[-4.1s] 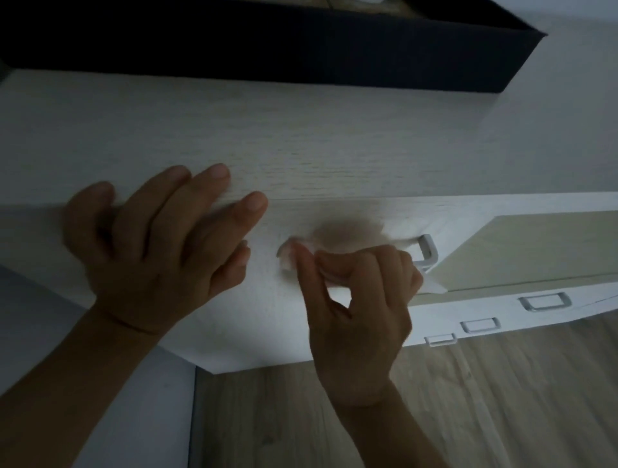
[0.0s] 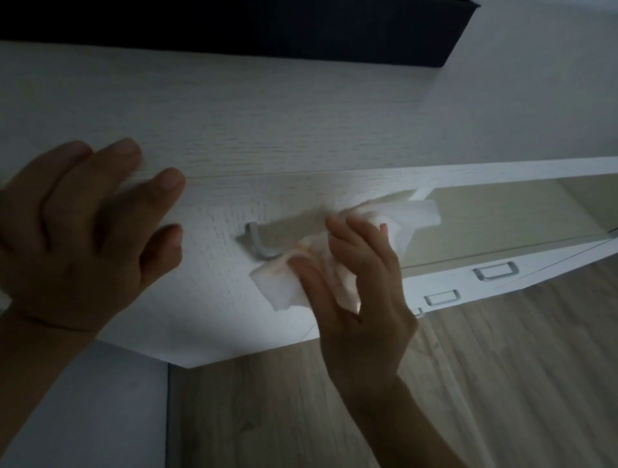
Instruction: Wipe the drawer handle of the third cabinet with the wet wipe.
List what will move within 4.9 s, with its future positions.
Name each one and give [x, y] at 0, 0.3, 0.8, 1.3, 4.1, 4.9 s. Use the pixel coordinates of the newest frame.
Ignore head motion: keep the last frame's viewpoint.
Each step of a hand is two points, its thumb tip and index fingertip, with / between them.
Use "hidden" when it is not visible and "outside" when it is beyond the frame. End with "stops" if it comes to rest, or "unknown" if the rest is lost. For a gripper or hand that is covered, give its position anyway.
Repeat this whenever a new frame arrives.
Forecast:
stained white wet wipe: [333, 259] [331, 260] [329, 262] [325, 260] [321, 250] [314, 258]
left hand: [179, 214]/[156, 147] [160, 227]/[138, 160] [168, 225]/[143, 158] [166, 224]/[142, 158] [171, 228]/[166, 173] [171, 226]/[156, 171]
right hand: [307, 248]/[329, 233] [298, 248]/[333, 245] [285, 252]/[332, 247] [289, 267]/[315, 238] [269, 251]/[285, 237] [288, 247]/[318, 227]

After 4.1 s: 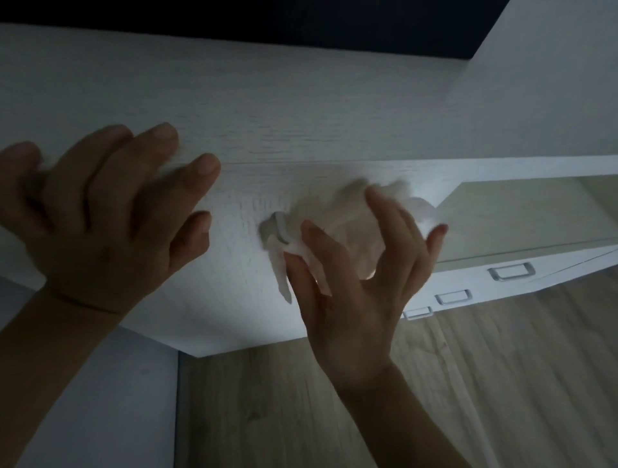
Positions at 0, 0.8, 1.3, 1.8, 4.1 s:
right hand: [294, 241]/[310, 227] [312, 238]/[342, 219] [298, 235]/[323, 229] [321, 244]/[346, 217] [293, 240]/[318, 226]

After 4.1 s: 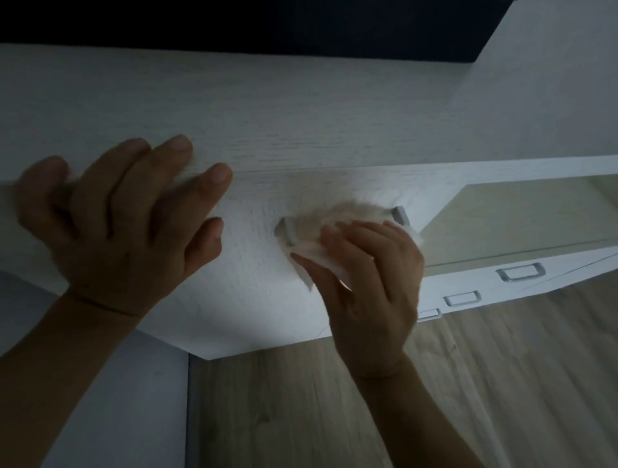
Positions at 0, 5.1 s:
stained white wet wipe: [343, 251] [347, 221]
left hand: [212, 217]/[209, 157] [199, 214]/[190, 155]
right hand: [301, 244]/[325, 230] [273, 226]/[307, 241]

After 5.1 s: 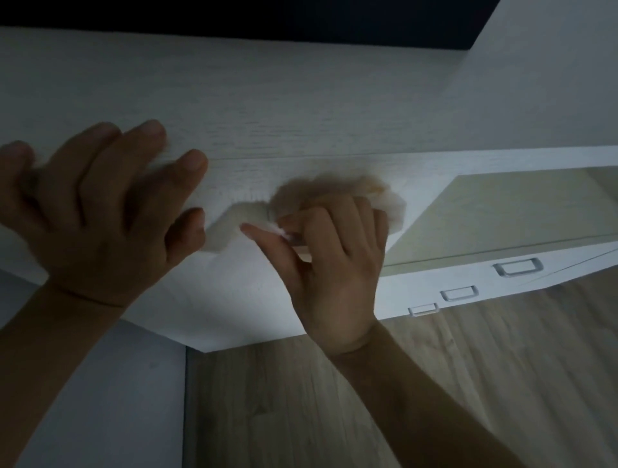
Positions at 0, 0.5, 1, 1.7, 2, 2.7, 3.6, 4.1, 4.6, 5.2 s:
stained white wet wipe: [333, 212] [321, 229] [321, 238] [318, 285] [430, 306] [314, 243] [321, 237] [319, 234] [328, 229] [323, 226]
right hand: [256, 217]/[293, 233] [286, 230]/[313, 222] [341, 230]/[364, 208] [364, 252]/[354, 248] [457, 220]/[456, 208] [301, 246]/[327, 212] [269, 229]/[306, 231] [318, 226]/[330, 232] [266, 225]/[289, 236] [276, 232]/[294, 234]

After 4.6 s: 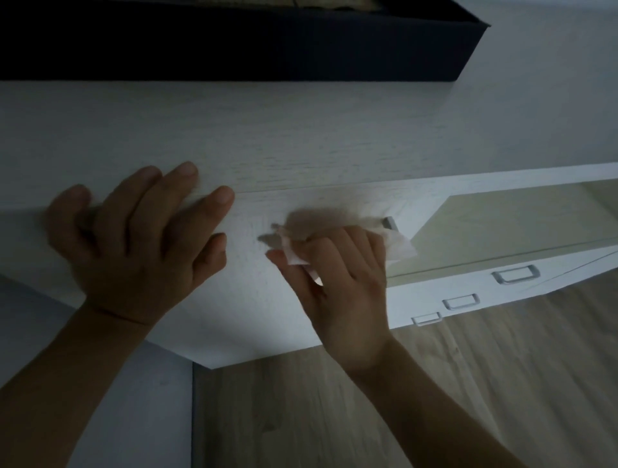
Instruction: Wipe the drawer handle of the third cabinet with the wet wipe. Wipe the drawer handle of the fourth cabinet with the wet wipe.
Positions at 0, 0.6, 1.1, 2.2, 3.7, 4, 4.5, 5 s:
stained white wet wipe: [336, 247] [331, 245] [348, 254] hidden hidden hidden hidden hidden
right hand: [279, 246]/[301, 254] [290, 252]/[305, 252] [381, 252]/[360, 236] unknown

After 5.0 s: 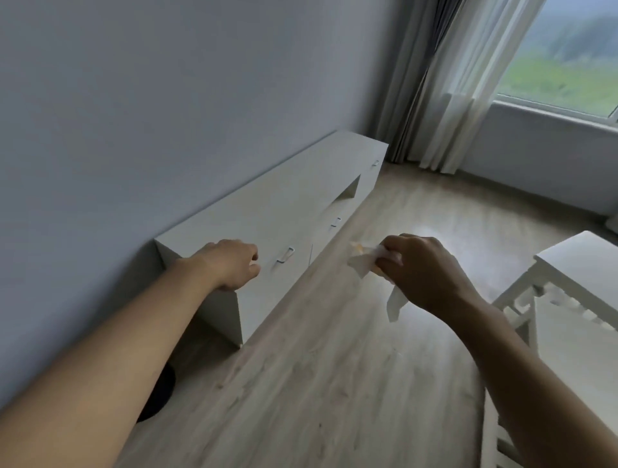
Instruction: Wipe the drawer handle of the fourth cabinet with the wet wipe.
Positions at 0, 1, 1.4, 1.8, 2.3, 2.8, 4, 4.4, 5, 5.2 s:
stained white wet wipe: [377, 265] [300, 247] [301, 246] [298, 245] [301, 251] [292, 255] [289, 254] [288, 259] [287, 267] [295, 259]
left hand: [258, 260]/[257, 251] [273, 268]/[266, 255] [271, 262]/[263, 257] stops
right hand: [381, 251]/[384, 260] [302, 245]/[302, 245] [305, 246]/[304, 243] [299, 241]/[299, 240] [302, 243]/[304, 247] [296, 247]/[290, 248] [290, 252]/[288, 251] unknown

